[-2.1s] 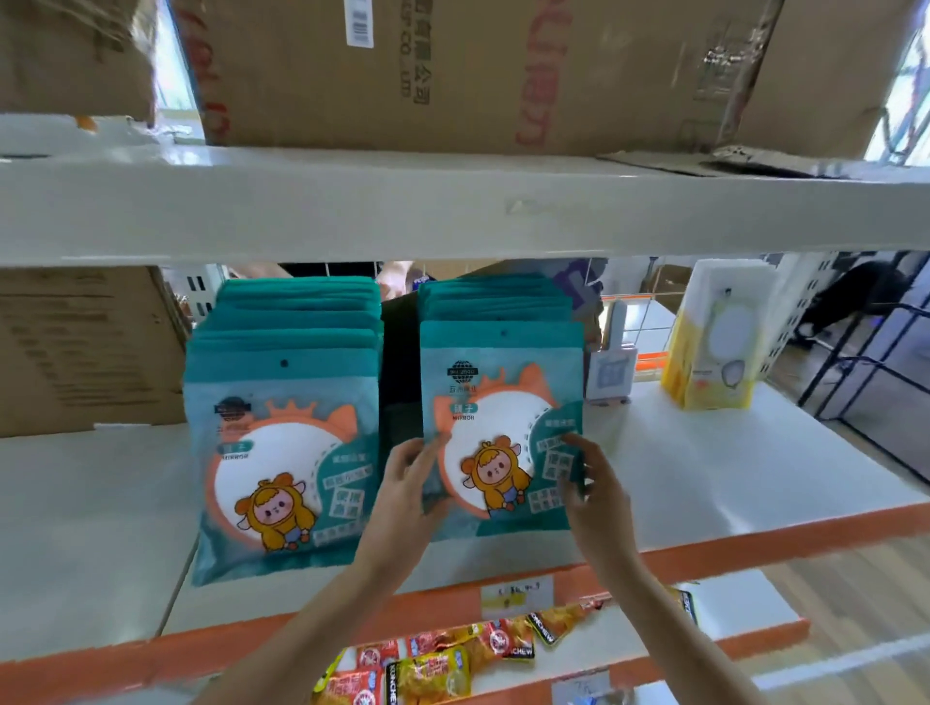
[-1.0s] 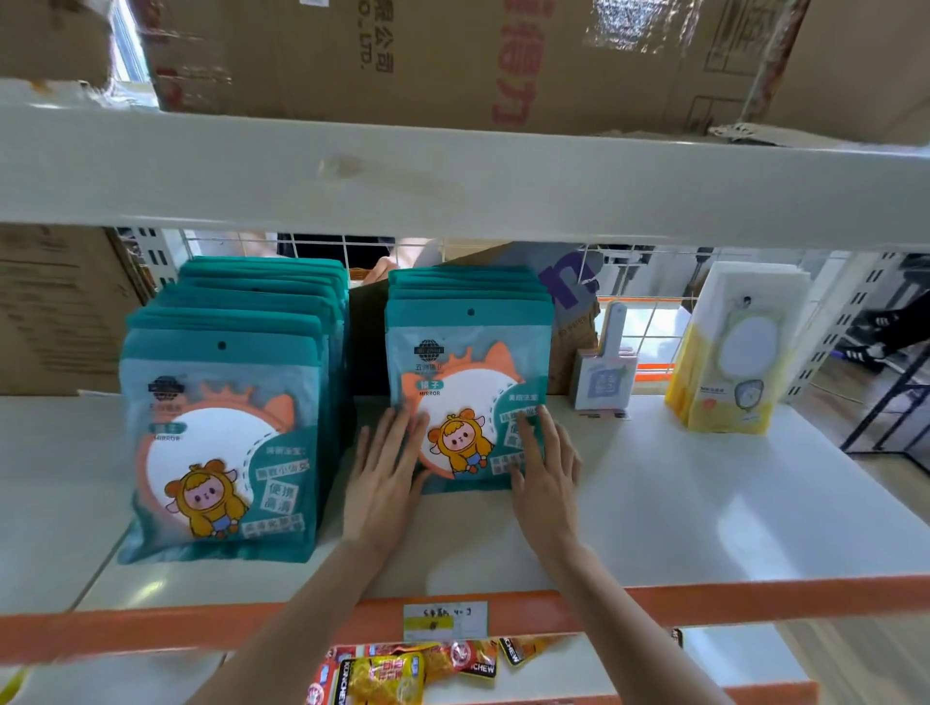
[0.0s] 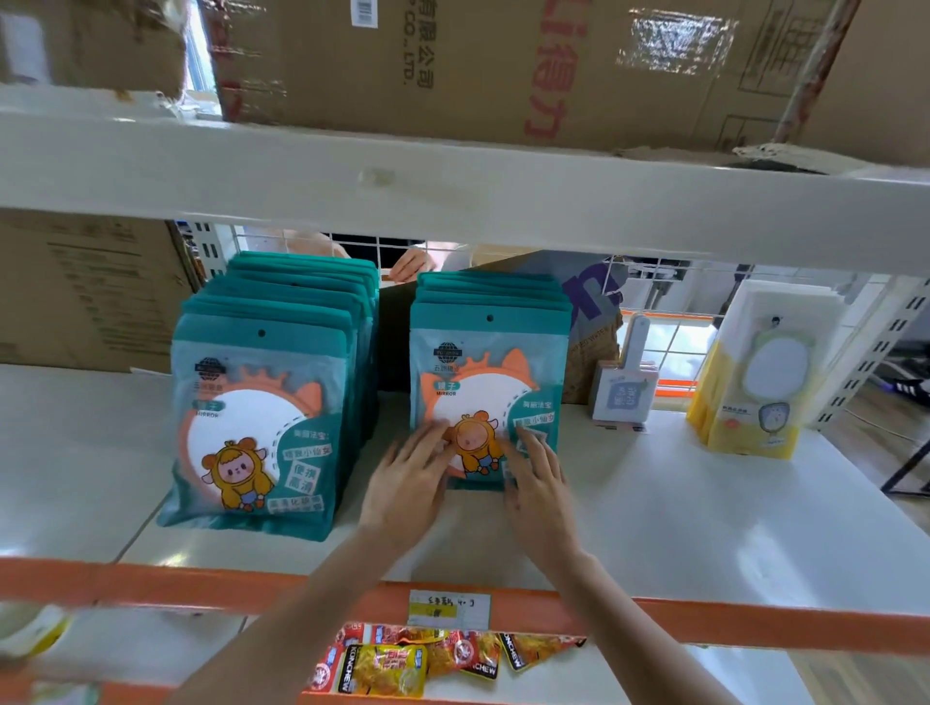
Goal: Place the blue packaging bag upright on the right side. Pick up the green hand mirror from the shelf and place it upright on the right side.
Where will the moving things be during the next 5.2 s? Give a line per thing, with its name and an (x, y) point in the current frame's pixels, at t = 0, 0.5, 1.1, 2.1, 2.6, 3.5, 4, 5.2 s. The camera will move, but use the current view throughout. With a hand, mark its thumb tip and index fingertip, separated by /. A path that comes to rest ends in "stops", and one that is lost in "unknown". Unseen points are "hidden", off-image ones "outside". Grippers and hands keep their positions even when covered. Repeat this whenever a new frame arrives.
left hand: (446, 472)/(452, 440) (244, 514)/(259, 480) outside outside outside outside outside outside
right hand: (502, 487)/(504, 435) (311, 494)/(299, 450) outside outside outside outside outside outside

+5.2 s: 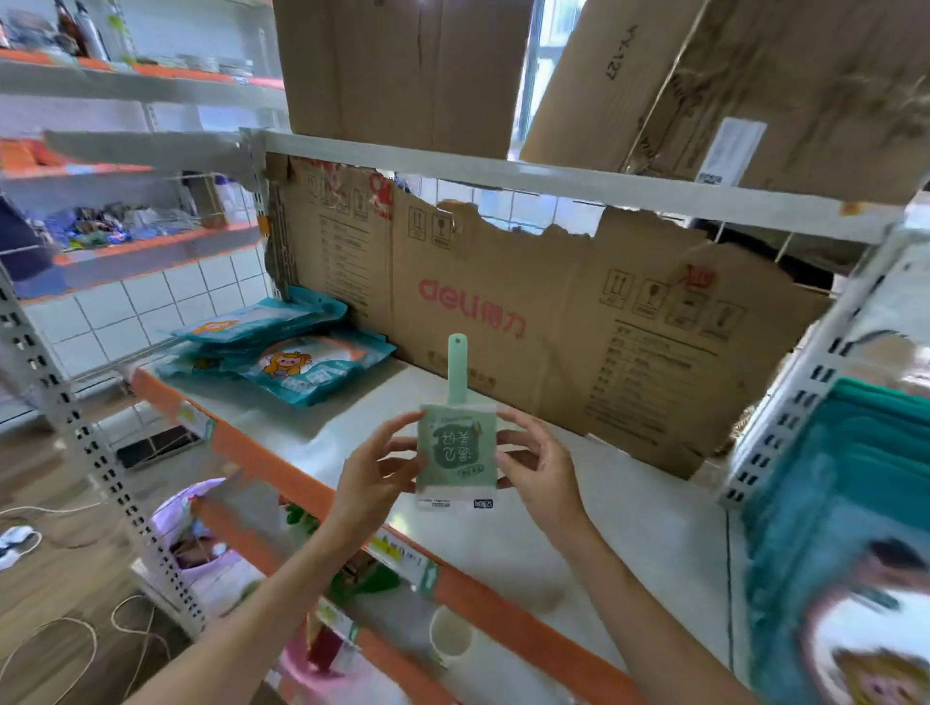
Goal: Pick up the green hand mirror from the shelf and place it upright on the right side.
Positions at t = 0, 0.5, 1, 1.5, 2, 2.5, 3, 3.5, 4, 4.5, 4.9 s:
green hand mirror: (456, 443) (595, 628) outside outside hidden outside outside outside outside outside outside
left hand: (419, 462)/(424, 416) (532, 632)/(545, 571) outside outside outside outside outside outside outside outside outside
right hand: (496, 454)/(494, 415) (648, 648)/(657, 595) outside outside unknown

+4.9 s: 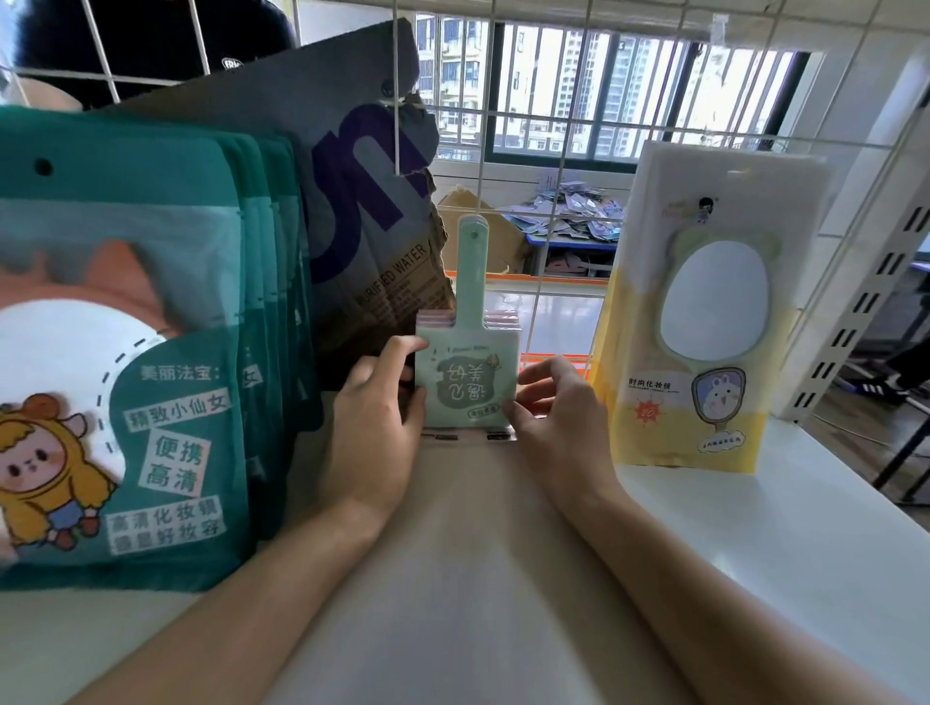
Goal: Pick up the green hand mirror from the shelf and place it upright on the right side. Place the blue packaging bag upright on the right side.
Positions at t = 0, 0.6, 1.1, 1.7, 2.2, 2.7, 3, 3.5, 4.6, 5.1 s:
green hand mirror: (466, 374) (468, 373) (467, 340) stops
left hand: (428, 386)/(432, 340) (419, 402)/(429, 341) (399, 526)/(436, 421) unknown
right hand: (496, 393)/(514, 379) (511, 398)/(530, 349) (503, 547)/(504, 432) unknown

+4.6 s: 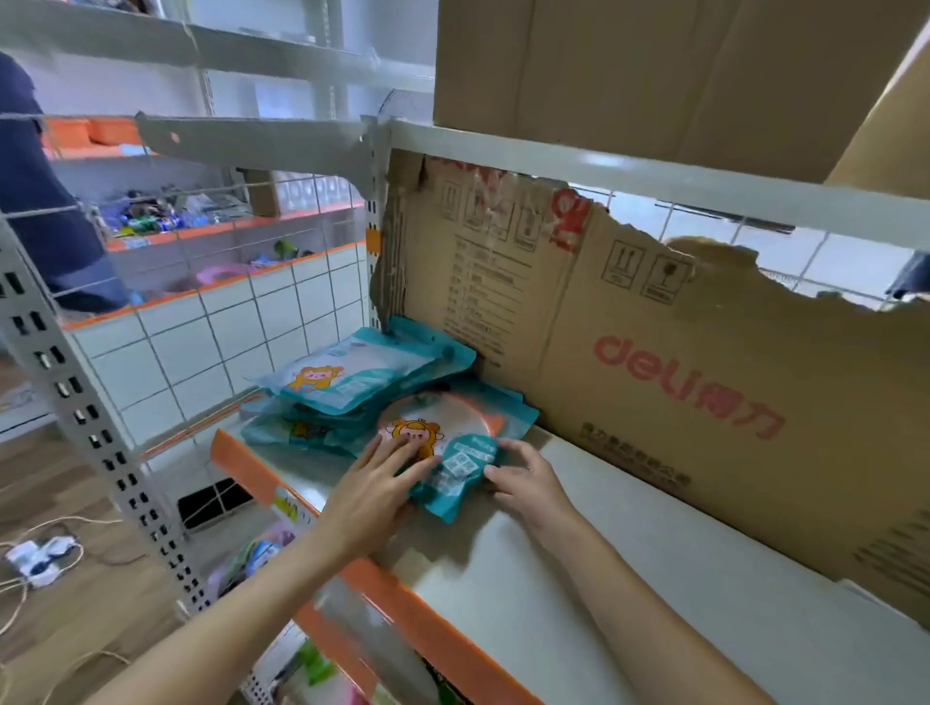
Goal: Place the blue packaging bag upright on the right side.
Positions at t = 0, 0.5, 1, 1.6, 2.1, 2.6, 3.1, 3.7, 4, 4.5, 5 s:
blue packaging bag with cartoon print: (448, 439) (448, 446) (492, 489) (638, 562) outside hidden hidden hidden hidden hidden outside
left hand: (399, 524)/(432, 465) (415, 493)/(440, 475) (440, 476)/(449, 438) (550, 546)/(574, 506) outside unknown
right hand: (483, 471)/(489, 445) (474, 467)/(487, 440) (545, 516)/(551, 482) (720, 629)/(741, 580) outside unknown

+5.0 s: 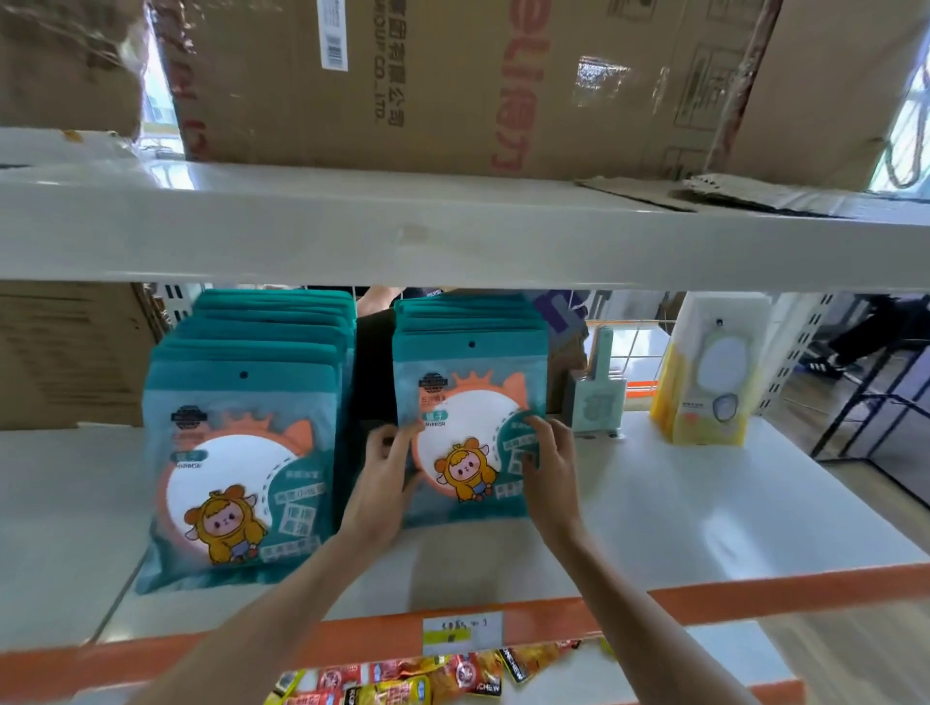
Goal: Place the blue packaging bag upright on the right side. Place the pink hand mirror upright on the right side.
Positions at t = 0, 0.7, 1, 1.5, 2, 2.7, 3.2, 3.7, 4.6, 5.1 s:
left hand: (424, 469)/(417, 416) (456, 476)/(418, 422) (431, 492)/(418, 423) (451, 495)/(450, 421) (440, 491)/(444, 416) (362, 555)/(364, 504) (59, 639)/(49, 574) outside outside outside
right hand: (528, 443)/(518, 419) (485, 494)/(500, 424) (493, 495)/(502, 427) (487, 496)/(488, 422) (481, 497)/(483, 418) (412, 544)/(402, 490) (173, 603)/(155, 532) outside outside outside

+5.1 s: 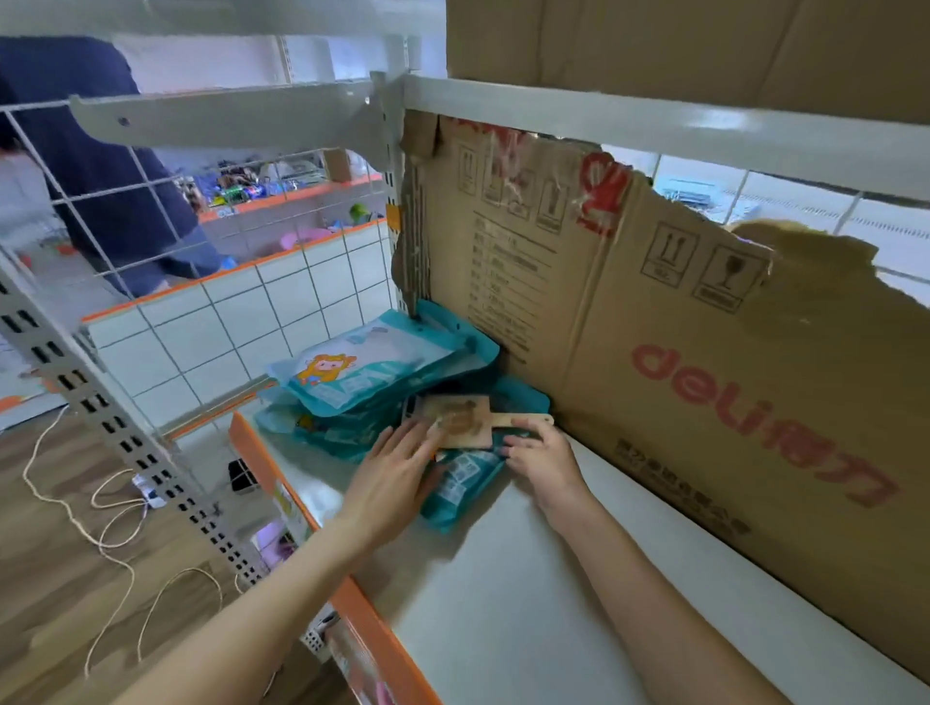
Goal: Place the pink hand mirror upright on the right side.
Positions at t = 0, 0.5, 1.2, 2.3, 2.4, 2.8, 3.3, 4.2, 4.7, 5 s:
pale pink hand mirror: (461, 422) (463, 426) (492, 473) outside outside hidden hidden hidden hidden hidden
left hand: (443, 456)/(435, 436) (459, 463)/(456, 457) (444, 478)/(468, 448) outside outside unknown
right hand: (512, 458)/(507, 427) (494, 459)/(494, 428) (526, 471)/(533, 447) outside outside unknown

